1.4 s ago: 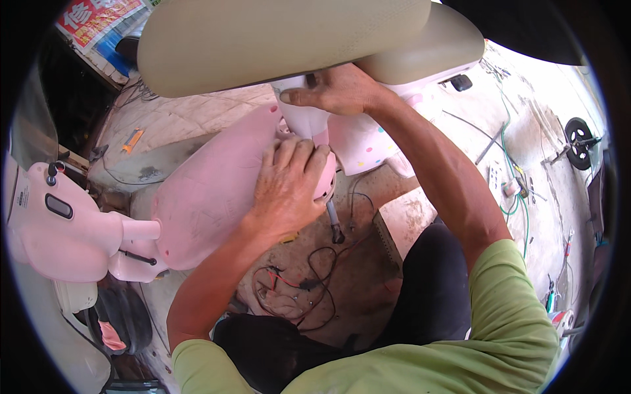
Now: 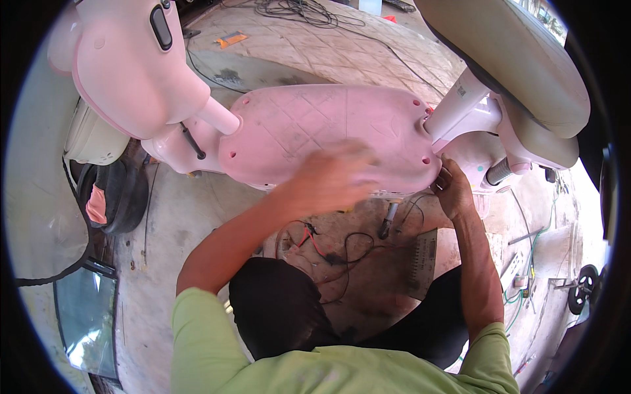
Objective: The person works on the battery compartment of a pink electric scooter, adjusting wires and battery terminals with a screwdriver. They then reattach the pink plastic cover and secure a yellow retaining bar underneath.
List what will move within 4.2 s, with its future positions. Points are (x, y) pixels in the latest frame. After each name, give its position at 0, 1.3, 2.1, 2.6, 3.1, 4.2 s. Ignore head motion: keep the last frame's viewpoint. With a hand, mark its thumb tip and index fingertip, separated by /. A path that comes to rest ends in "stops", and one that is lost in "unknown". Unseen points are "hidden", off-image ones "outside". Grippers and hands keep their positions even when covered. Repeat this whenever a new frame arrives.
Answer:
pink plastic footboard cover: (325, 133) (347, 104) (389, 115) (399, 101) (435, 105) (462, 100)
left hand: (366, 184)/(367, 159) (203, 147)/(209, 143) (432, 137)/(458, 98) (431, 123)/(454, 80) (421, 106)/(448, 72) (423, 85)/(442, 62)
right hand: (446, 154)/(436, 158) (452, 109)/(446, 106) (463, 117)/(457, 100) (472, 110)/(474, 87) (473, 101)/(462, 101) (492, 114)/(475, 67)

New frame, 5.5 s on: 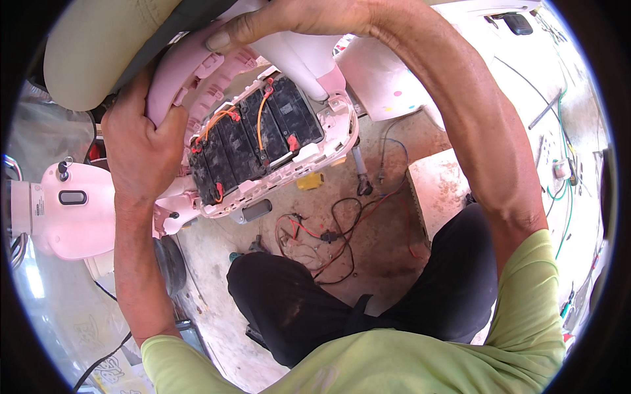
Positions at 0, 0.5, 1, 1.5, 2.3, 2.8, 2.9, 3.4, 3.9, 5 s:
pink plastic footboard cover: (192, 94) (186, 92) (192, 95) (189, 95) (185, 118) (187, 120) (189, 119) (188, 112) (189, 101) (186, 115)
left hand: (165, 104)/(159, 58) (166, 105)/(167, 61) (168, 104)/(167, 57) (165, 102)/(157, 53) (146, 99)/(138, 74) (148, 98)/(143, 75) (150, 97)/(145, 75) (150, 99)/(144, 77) (164, 107)/(150, 79) (160, 91)/(153, 70)
right hand: (229, 71)/(194, 16) (224, 58)/outside (240, 54)/outside (230, 34)/outside (236, 18)/(242, 5) (211, 48)/(233, 35) (208, 46)/(230, 35) (206, 51)/(205, 20) (209, 64)/(207, 18) (211, 60)/(217, 15)

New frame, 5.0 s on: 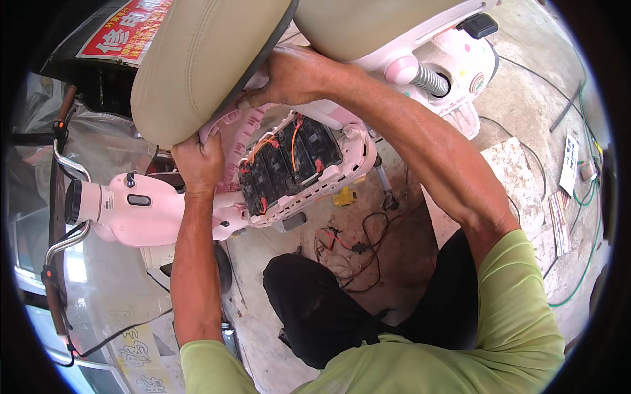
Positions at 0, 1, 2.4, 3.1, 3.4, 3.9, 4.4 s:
pink plastic footboard cover: (233, 143) (247, 164) (284, 132) (290, 133) (288, 136) (266, 149) (258, 135)
left hand: (212, 127)/(205, 110) (319, 122)/(301, 108) (223, 130)/(225, 142) (229, 127)/(228, 141) (227, 130)/(227, 143) (234, 134)/(235, 144) (224, 128)/(228, 138)
right hand: (243, 109)/(244, 72) (278, 93)/(275, 73) (288, 80)/(281, 56) (294, 80)/(291, 52) (302, 86)/(297, 49) (264, 162)/(274, 167) (261, 153)/(271, 154)

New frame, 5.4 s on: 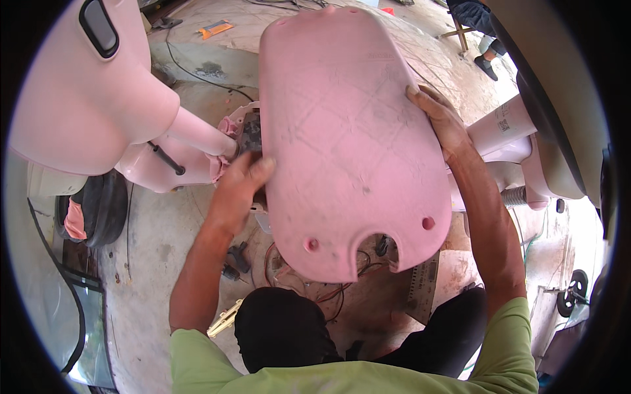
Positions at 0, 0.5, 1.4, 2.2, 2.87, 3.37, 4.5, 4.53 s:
pink plastic footboard cover: (347, 138) (355, 211) (318, 173) (347, 174) (376, 171) (376, 164) (317, 183) (317, 186)
left hand: (271, 157)/(274, 152) (324, 301)/(340, 282) (312, 248)/(323, 252) (274, 225)/(327, 222) (273, 222)/(323, 216) (265, 221)/(305, 202) (275, 236)/(288, 200) (276, 241)/(290, 201)
right hand: (411, 88)/(398, 92) (420, 187)/(407, 152) (341, 109)/(344, 91) (306, 82)/(338, 77) (521, 201)/(528, 177) (513, 176)/(517, 126) (508, 136)/(507, 107) (509, 137)/(508, 106)

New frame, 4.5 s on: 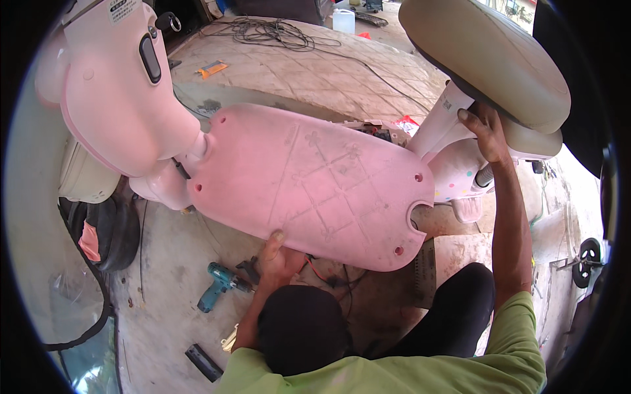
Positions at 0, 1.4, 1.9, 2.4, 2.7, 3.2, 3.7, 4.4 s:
pink plastic footboard cover: (311, 187) (367, 179) (362, 187) (345, 161) (346, 159) (352, 166) (346, 160) (351, 161)
left hand: (280, 235)/(290, 205) (319, 241)/(339, 228) (320, 262)/(345, 247) (293, 258)/(319, 239) (275, 259)/(302, 239) (222, 260)/(245, 241) (214, 257)/(221, 235) (205, 247)/(214, 229)
right hand: (461, 115)/(459, 92) (470, 242)/(482, 224) (466, 243)/(479, 225) (446, 153)/(443, 132) (453, 132)/(444, 113) (462, 126)/(450, 112) (464, 116)/(466, 114) (477, 113)/(468, 109)

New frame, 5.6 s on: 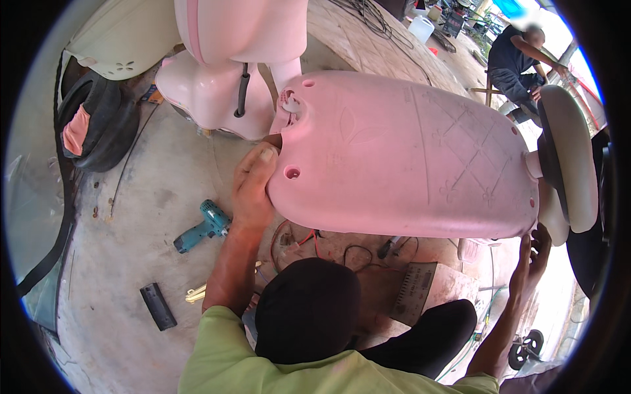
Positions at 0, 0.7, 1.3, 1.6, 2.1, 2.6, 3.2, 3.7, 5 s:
pink plastic footboard cover: (414, 158) (403, 149) (401, 143) (413, 141) (411, 130) (431, 144) (446, 154) (432, 149) (398, 159)
left hand: (265, 145)/(288, 159) (268, 103)/(274, 93) (293, 93)/(291, 72) (311, 99)/(295, 75) (267, 86)/(285, 74) (278, 131)/(274, 119) (266, 117)/(275, 122) (265, 107)/(269, 107) (271, 119)/(270, 118)
right hand: (528, 234)/(541, 224) (387, 223)/(342, 155) (392, 217)/(348, 150) (377, 187)/(344, 132) (348, 144)/(337, 118) (341, 159)/(331, 132) (537, 207)/(523, 201) (513, 197)/(499, 190) (459, 202)/(455, 198)

